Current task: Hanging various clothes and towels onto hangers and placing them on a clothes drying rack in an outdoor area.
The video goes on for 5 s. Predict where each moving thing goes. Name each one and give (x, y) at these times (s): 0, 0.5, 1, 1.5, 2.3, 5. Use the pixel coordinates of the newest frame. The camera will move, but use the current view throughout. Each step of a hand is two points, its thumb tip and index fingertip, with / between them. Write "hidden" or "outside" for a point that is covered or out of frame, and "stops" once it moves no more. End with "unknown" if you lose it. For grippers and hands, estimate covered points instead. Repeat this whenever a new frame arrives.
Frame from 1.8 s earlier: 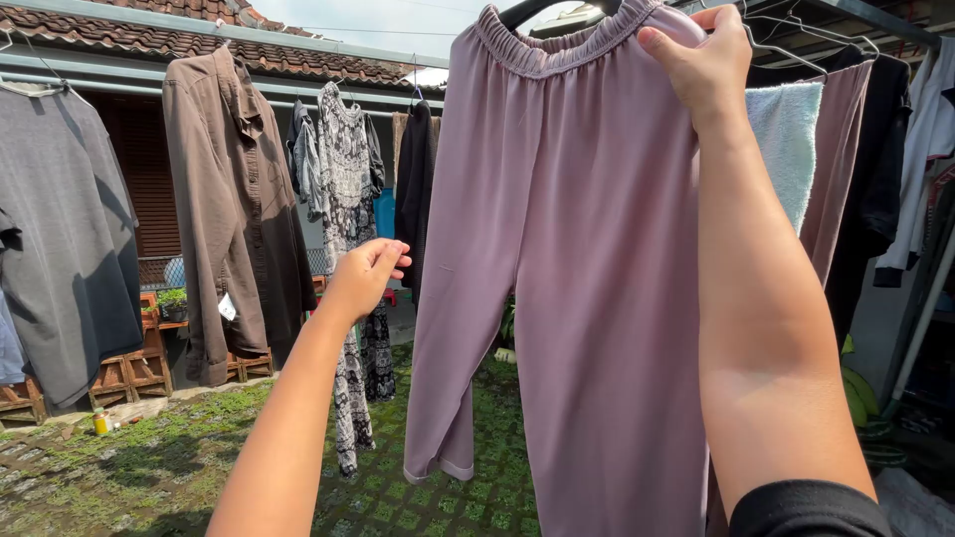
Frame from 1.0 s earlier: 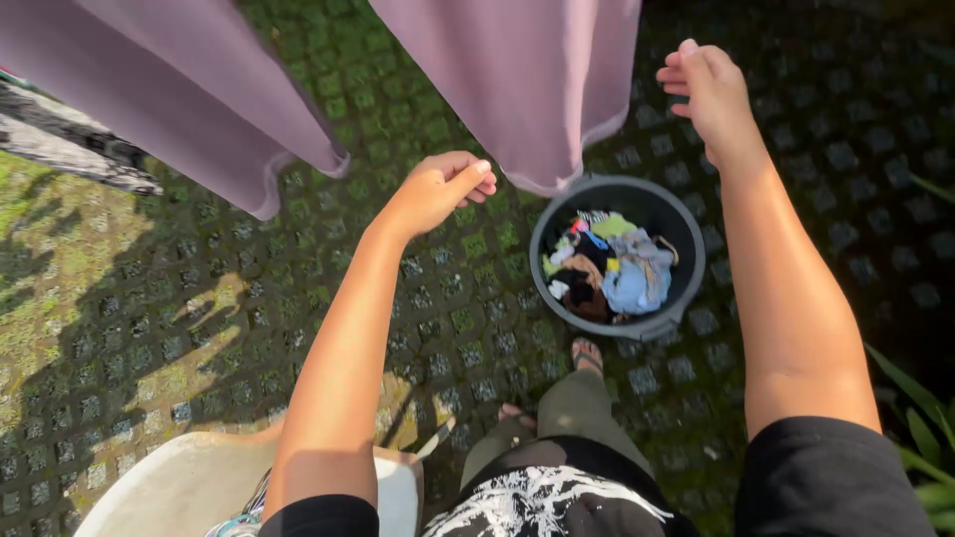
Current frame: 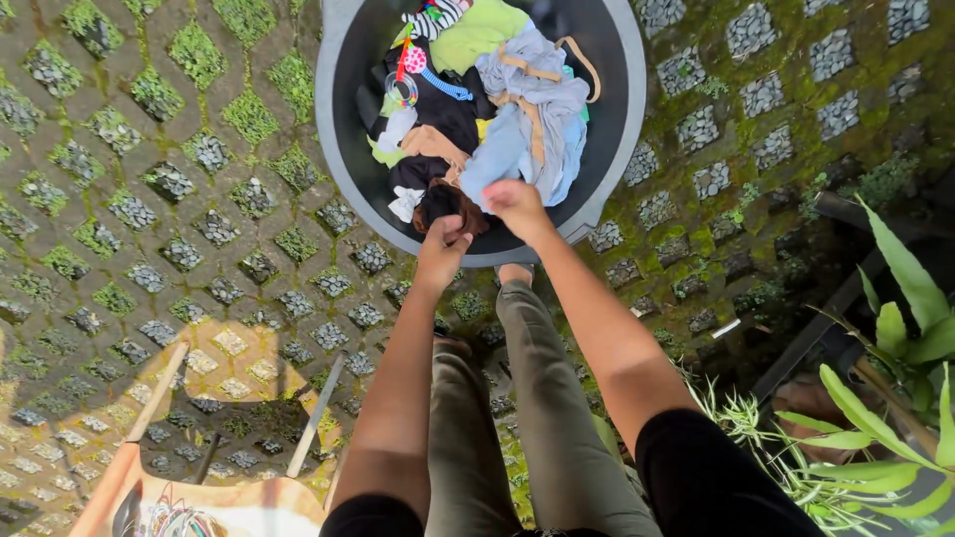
light blue towel: (504, 161) (495, 171) (469, 224) (435, 245) (90, 441) hidden
left hand: (470, 234)/(460, 217) (481, 231)/(456, 202) (431, 223)/(456, 214) (403, 281)/(458, 260) outside outside
right hand: (487, 203)/(484, 195) (512, 184)/(510, 178) (548, 162)/(537, 157) (489, 153)/(487, 151) (114, 488)/(105, 384) unknown

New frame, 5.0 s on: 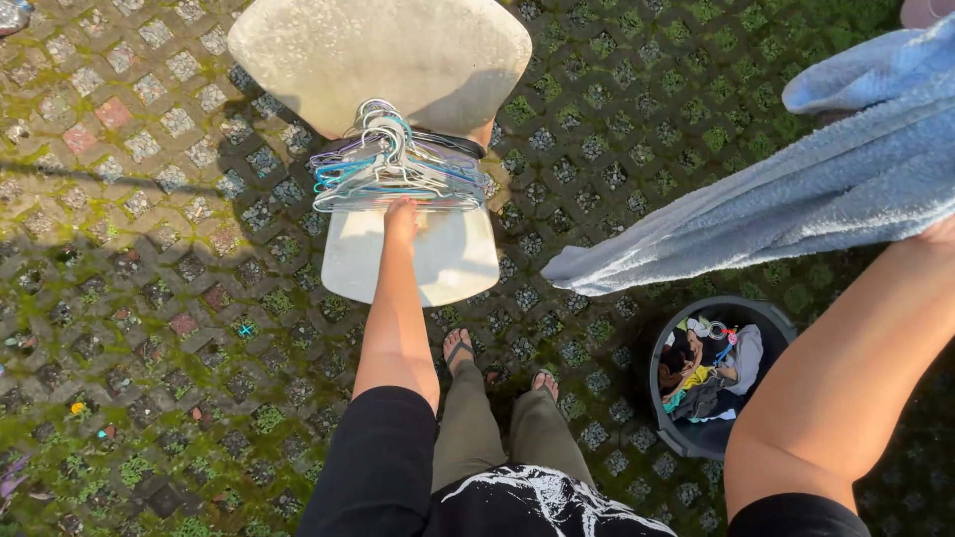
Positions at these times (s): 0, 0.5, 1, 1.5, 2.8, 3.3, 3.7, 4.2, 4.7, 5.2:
light blue towel: hidden hidden (738, 186) (857, 225) (822, 536) (696, 510) (692, 427) (664, 419) (690, 446) (764, 508)
white wire hanger: (385, 179) (387, 192) (375, 204) (383, 168) outside (897, 367) (751, 366) (824, 399) (888, 373) outside
left hand: (417, 199)/(412, 194) (429, 204)/(420, 201) (425, 205)/(393, 203) (405, 226)/(377, 196) (938, 471)/(929, 415) (808, 498)/(761, 432) (654, 480)/(603, 405) (728, 462)/(672, 406) outside/(639, 457) (614, 345)/(568, 290)

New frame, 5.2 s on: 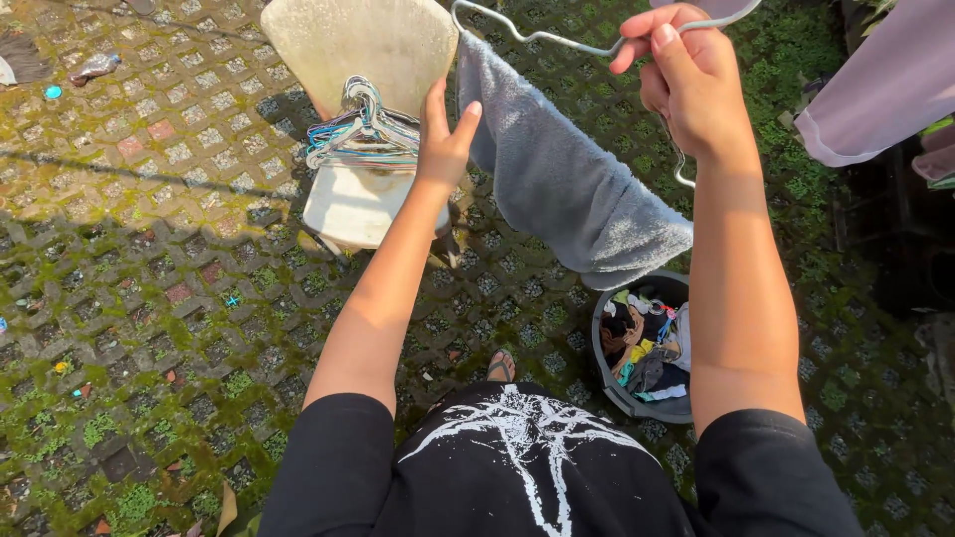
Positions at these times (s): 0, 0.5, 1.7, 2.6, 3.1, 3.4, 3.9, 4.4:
light blue towel: (567, 186) (557, 200) (565, 210) (508, 139) (473, 190) (486, 177) (484, 163) (490, 204)
white wire hanger: (604, 75) (633, 80) (608, 61) (548, 8) (499, 33) (488, 20) (530, 5) (520, 49)
left hand: (475, 107)/(448, 80) (471, 99)/(469, 116) (494, 122)/(480, 137) (451, 91)/(446, 119) (406, 106)/(390, 127) (386, 96)/(367, 118) (426, 85)/(412, 106) (433, 120)/(420, 135)
right hand: (665, 21)/(636, 27) (650, 35)/(630, 40) (637, 19)/(632, 32) (520, 98)/(525, 88) (623, 65)/(637, 65) (639, 47)/(643, 58) (570, 74)/(589, 73) (565, 105)/(557, 94)

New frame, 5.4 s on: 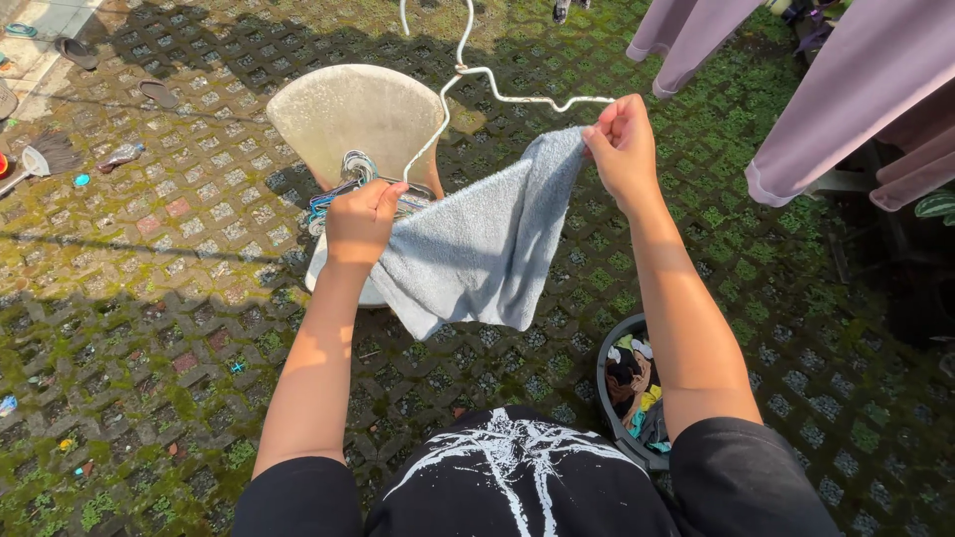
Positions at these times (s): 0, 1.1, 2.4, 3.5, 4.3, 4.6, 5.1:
light blue towel: (480, 246) (479, 229) (486, 199) (474, 238) (468, 197) (492, 163) (592, 82)
white wire hanger: (485, 112) (480, 93) (492, 89) (465, 121) (491, 30) outside outside
left hand: (405, 187)/(391, 200) (376, 163)/(362, 181) (422, 171)/(415, 189) (384, 190)/(384, 203) (374, 92)/(361, 105) (367, 16)/(330, 13) outside
right hand: (585, 127)/(604, 118) (600, 134)/(598, 125) (431, 205)/(440, 207) (573, 134)/(588, 138) (603, 66)/(617, 57) (644, 20)/(641, 23) outside

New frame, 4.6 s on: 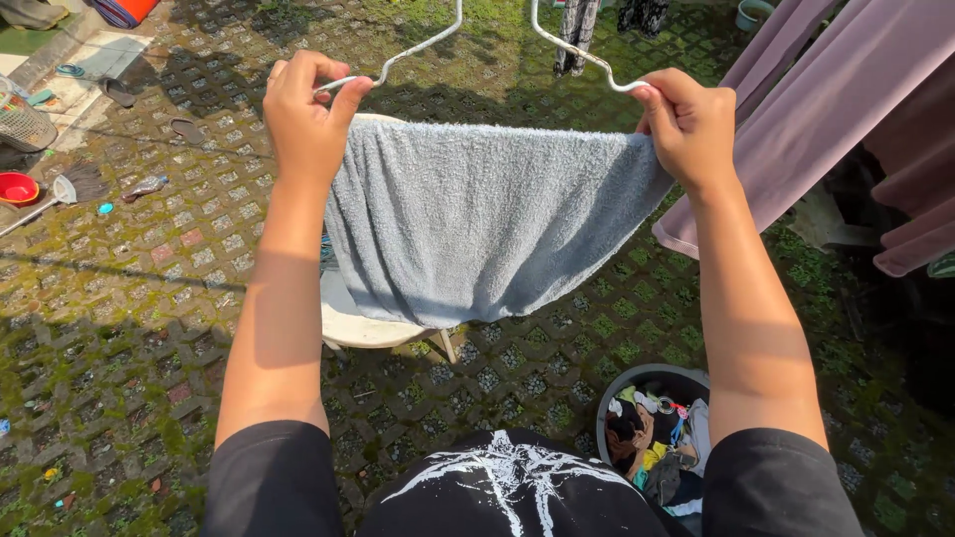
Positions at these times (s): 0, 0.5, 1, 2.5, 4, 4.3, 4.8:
light blue towel: (485, 216) (577, 147) outside outside hidden hidden hidden
white wire hanger: (497, 52) outside outside outside hidden hidden hidden
brown garment: hidden hidden hidden hidden (636, 431) (618, 429) (636, 499)
left hand: (371, 83)/(339, 79) (444, 11)/outside outside outside (625, 408)/(632, 405) (606, 406)/(613, 403) (604, 408)/(610, 404)
right hand: (629, 91)/(627, 93) outside outside unknown

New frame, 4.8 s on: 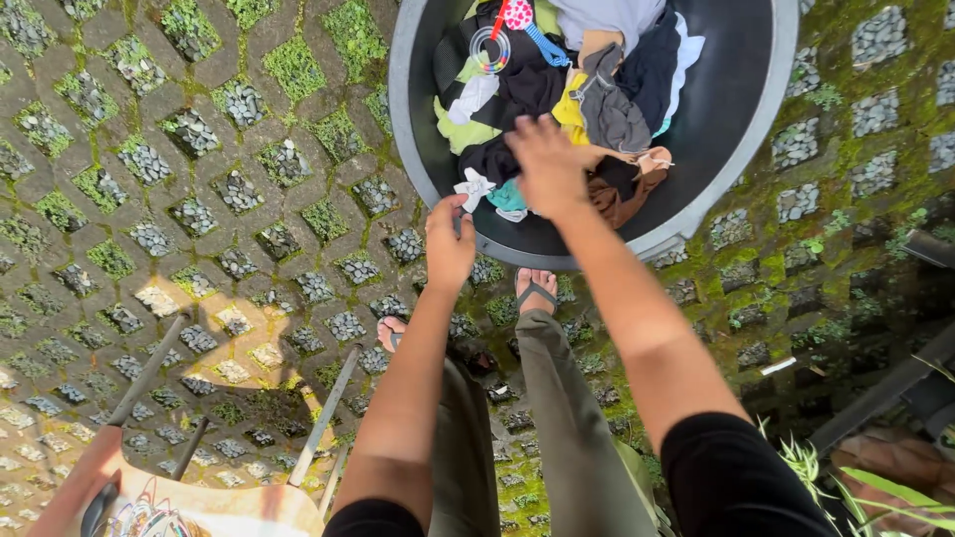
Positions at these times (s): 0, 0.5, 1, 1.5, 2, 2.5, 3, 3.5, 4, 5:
light green towel: (463, 130) (463, 130) (506, 139) outside hidden hidden hidden hidden hidden outside
left hand: (468, 216)/(464, 197) (472, 217)/(470, 198) (489, 231)/(481, 209) (641, 224)/(648, 168) unknown
right hand: (523, 179)/(510, 133) (531, 170)/(531, 157) (528, 196)/(550, 175) (814, 361)/(799, 316) unknown

